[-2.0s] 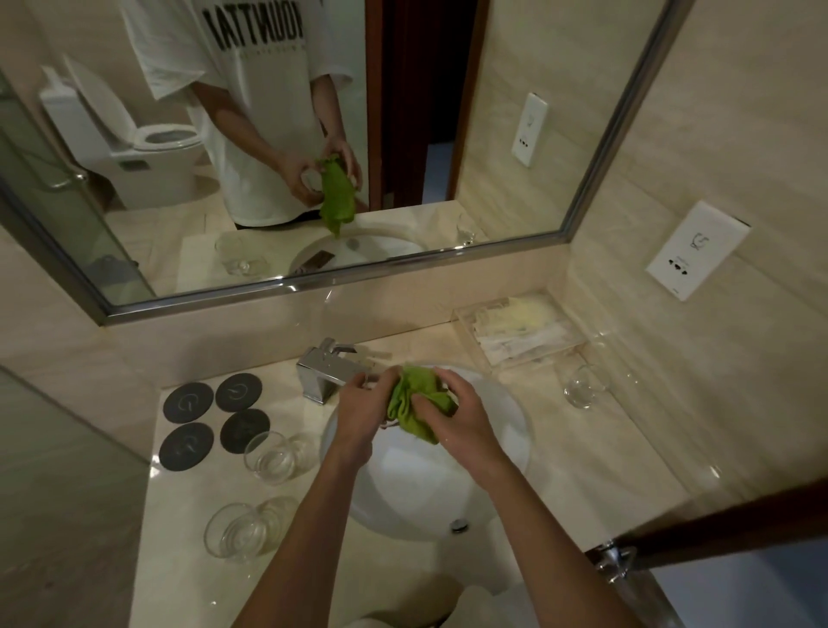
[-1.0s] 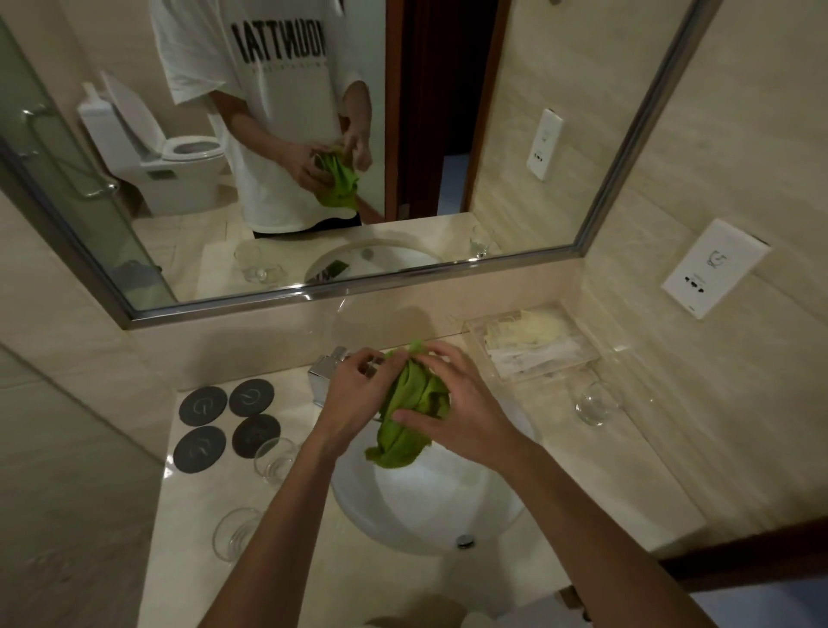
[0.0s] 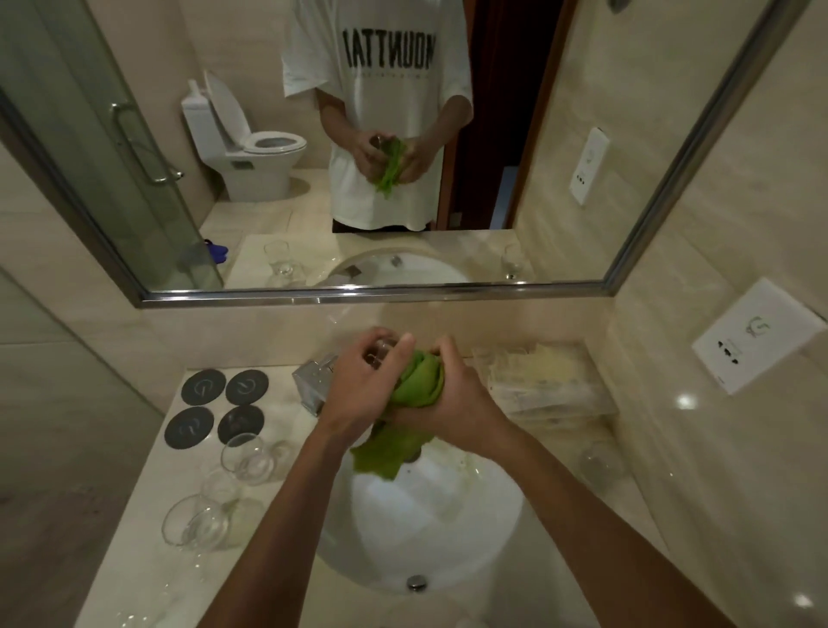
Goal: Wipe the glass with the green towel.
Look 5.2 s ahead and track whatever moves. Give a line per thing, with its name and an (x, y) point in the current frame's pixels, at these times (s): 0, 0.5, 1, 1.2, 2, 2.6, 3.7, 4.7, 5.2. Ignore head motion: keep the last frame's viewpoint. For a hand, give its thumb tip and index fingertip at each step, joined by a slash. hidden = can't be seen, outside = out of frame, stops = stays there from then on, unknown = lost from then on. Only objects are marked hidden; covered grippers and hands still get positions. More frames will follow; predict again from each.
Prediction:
green towel: (404, 408) (406, 389) (404, 390) (392, 376) (347, 359) (348, 380) (349, 346) (377, 372) (372, 379)
clear drinking glass: (388, 361) (379, 371) (376, 378) (371, 366) (326, 355) (319, 328) (330, 317) (357, 342) (358, 346)
left hand: (408, 330)/(408, 341) (387, 336)/(389, 350) (361, 332)/(381, 349) (363, 326)/(376, 340) (310, 308)/(333, 320) (325, 286)/(337, 303) (314, 267)/(331, 295) (330, 329)/(361, 363) (316, 332)/(370, 348)
right hand: (379, 413)/(421, 367) (385, 417)/(400, 355) (377, 417)/(407, 333) (376, 411)/(390, 332) (324, 395)/(347, 309) (329, 372)/(354, 321) (313, 359)/(361, 284) (366, 395)/(396, 333) (345, 407)/(388, 315)

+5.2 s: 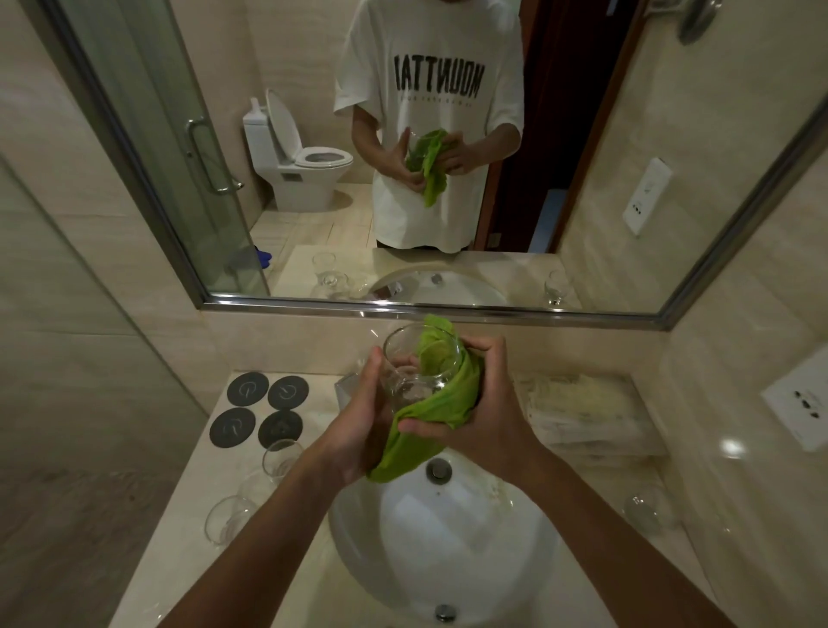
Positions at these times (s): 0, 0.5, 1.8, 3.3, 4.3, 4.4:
green towel: (433, 401) (440, 395) (408, 395) (475, 422) (449, 429) (442, 444)
clear drinking glass: (419, 366) (403, 381) (386, 386) (411, 396) (416, 400) (419, 399)
left hand: (379, 349)/(427, 368) (420, 354)/(402, 362) (371, 354)/(378, 380) (357, 367)/(376, 383) (384, 353)/(396, 375) (387, 351)/(397, 370)
right hand: (403, 427)/(453, 339) (404, 443)/(433, 344) (410, 438)/(395, 355) (471, 415)/(463, 385) (429, 401)/(431, 377) (422, 399)/(417, 389)

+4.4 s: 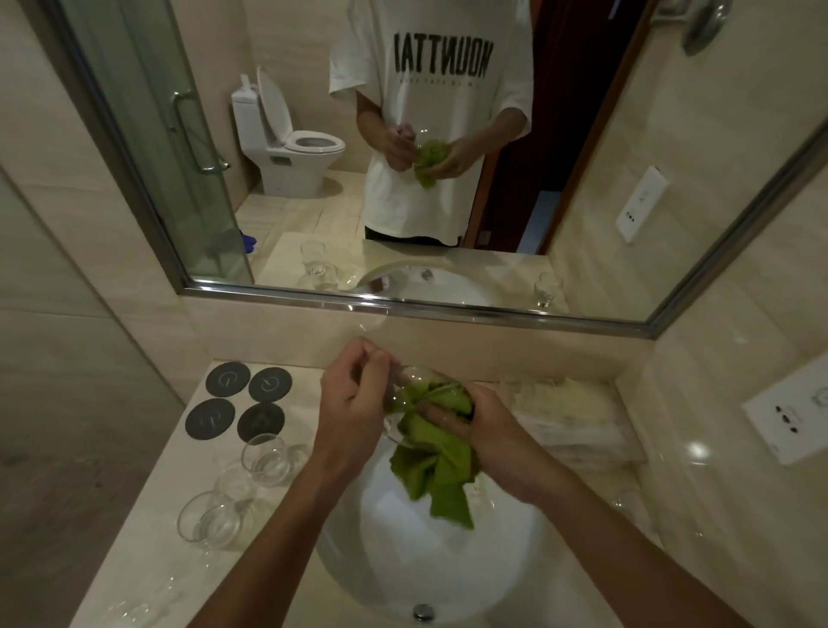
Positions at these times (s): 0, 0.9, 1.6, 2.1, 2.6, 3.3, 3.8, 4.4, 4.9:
green towel: (435, 449) (434, 442) (396, 386) (408, 393) (397, 367) (415, 382) (419, 366) (405, 393) (407, 370)
clear drinking glass: (414, 403) (412, 380) (396, 366) (386, 352) (397, 345) (401, 351) (388, 342) (384, 363) (389, 351)
left hand: (383, 352)/(393, 371) (369, 325)/(382, 346) (361, 317)/(375, 337) (331, 305)/(357, 298) (361, 302)/(368, 319) (381, 306)/(397, 322) (364, 295)/(407, 334) (360, 319)/(385, 339) (374, 328)/(395, 345)
right hand: (417, 403)/(411, 391) (406, 388)/(400, 397) (428, 401)/(389, 374) (377, 397)/(371, 364) (430, 352)/(380, 348) (392, 388)/(389, 370) (406, 378)/(386, 351) (407, 400)/(379, 366) (403, 389)/(421, 327)

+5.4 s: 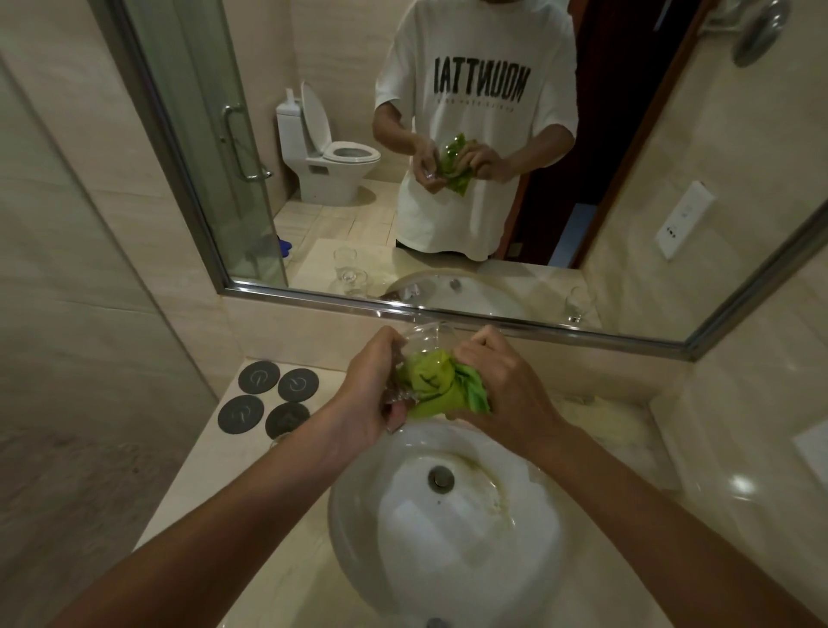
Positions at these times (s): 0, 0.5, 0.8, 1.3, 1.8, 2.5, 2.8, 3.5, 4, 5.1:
green towel: (441, 386) (434, 392) (441, 383) (451, 372) (462, 374) (472, 376) (475, 382) (469, 380) (456, 393) (681, 558)
clear drinking glass: (424, 366) (412, 365) (426, 363) (431, 345) (434, 352) (427, 358) (427, 366) (416, 387) (410, 355) (579, 512)
left hand: (406, 345)/(405, 357) (396, 345)/(399, 359) (395, 327)/(406, 343) (410, 320)/(407, 310) (419, 330)/(431, 351) (431, 353)/(445, 354) (442, 414)/(451, 328) (442, 410)/(431, 359) (432, 354)/(408, 328) (597, 547)/(603, 474)
right hand: (426, 400)/(445, 362) (435, 431)/(417, 337) (429, 389)/(444, 368) (437, 377)/(433, 359) (450, 380)/(444, 360) (460, 370)/(446, 355) (462, 381)/(452, 376) (459, 369)/(445, 371) (462, 365)/(462, 370) (657, 553)/(695, 522)

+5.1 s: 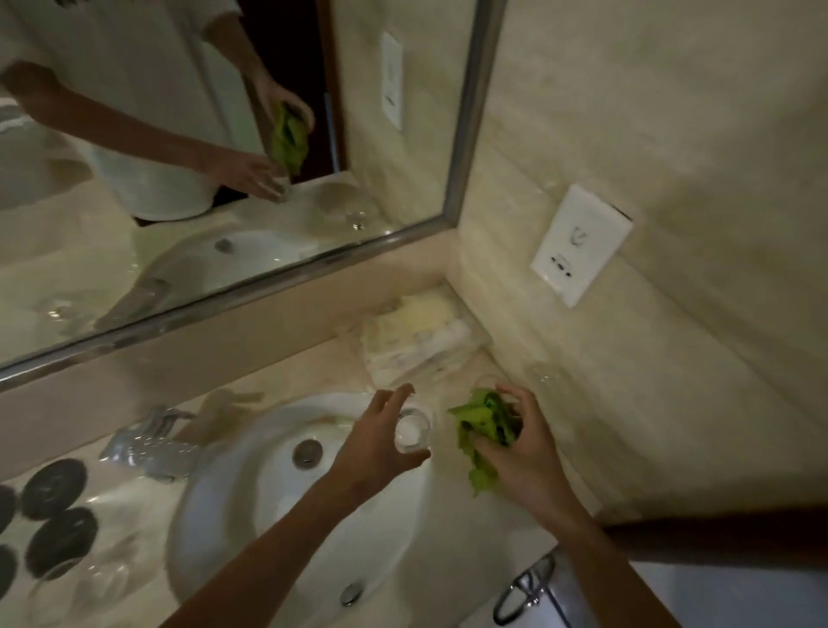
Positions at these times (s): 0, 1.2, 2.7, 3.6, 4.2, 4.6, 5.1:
green towel: (484, 431) (507, 450) (198, 519) (122, 556) (78, 571) (91, 604) (106, 535)
clear drinking glass: (411, 429) (458, 420) stops
clear drinking glass: (71, 592) (71, 592) (135, 558) (102, 540) (29, 553) (14, 557) (27, 563)
left hand: (431, 456)/(413, 386) (435, 456)/(429, 412) (116, 545)/(149, 543) (108, 500)/(133, 500) (44, 511)/(76, 499) (37, 514)/(55, 503) (12, 517)/(85, 493)
right hand: (466, 439)/(485, 392) (520, 428)/(517, 422) (220, 488)/(183, 488) (109, 589)/(120, 523) (66, 612)/(53, 510) (67, 568)/(67, 509) (116, 580)/(44, 520)

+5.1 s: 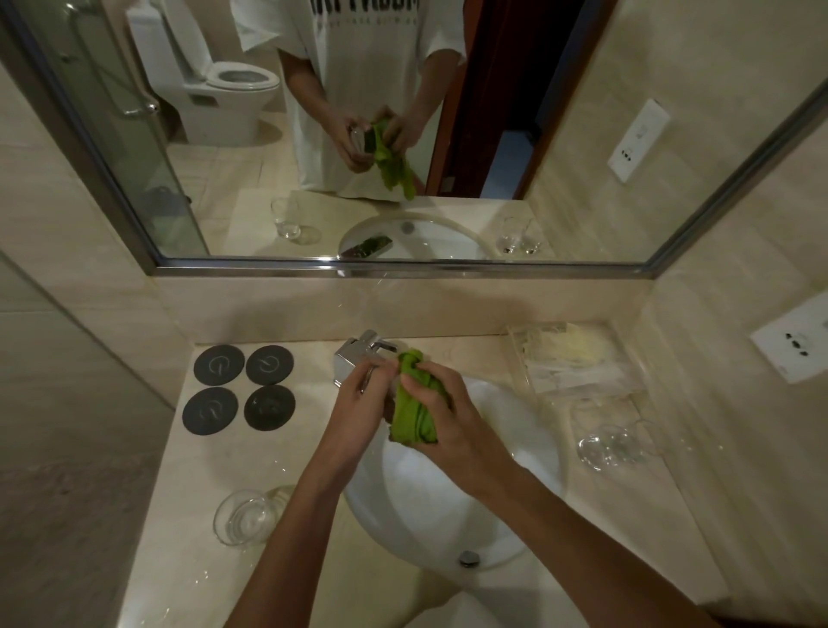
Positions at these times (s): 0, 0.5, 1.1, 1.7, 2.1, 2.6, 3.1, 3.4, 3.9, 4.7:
green towel: (415, 401) (437, 446) (410, 421) (407, 383) (418, 402) (416, 381) (421, 428) (428, 408) (425, 412) (398, 406)
clear drinking glass: (389, 394) (392, 370) (384, 360) (381, 373) (378, 355) (390, 364) (392, 362) (400, 373) (399, 397) (372, 388)
left hand: (395, 358)/(409, 366) (404, 355)/(410, 348) (393, 335)/(399, 341) (378, 336)/(411, 353) (382, 330)/(387, 333) (379, 325)/(398, 342) (417, 363)/(408, 340) (374, 377)/(384, 377) (403, 389)/(411, 388) (384, 361)/(386, 380)
right hand: (396, 439)/(400, 370) (400, 388)/(403, 366) (374, 409)/(405, 349) (376, 417)/(396, 355) (372, 410)/(398, 335) (376, 407)/(410, 337) (384, 429)/(394, 348) (396, 427)/(418, 350) (388, 448)/(414, 346) (377, 451)/(385, 361)

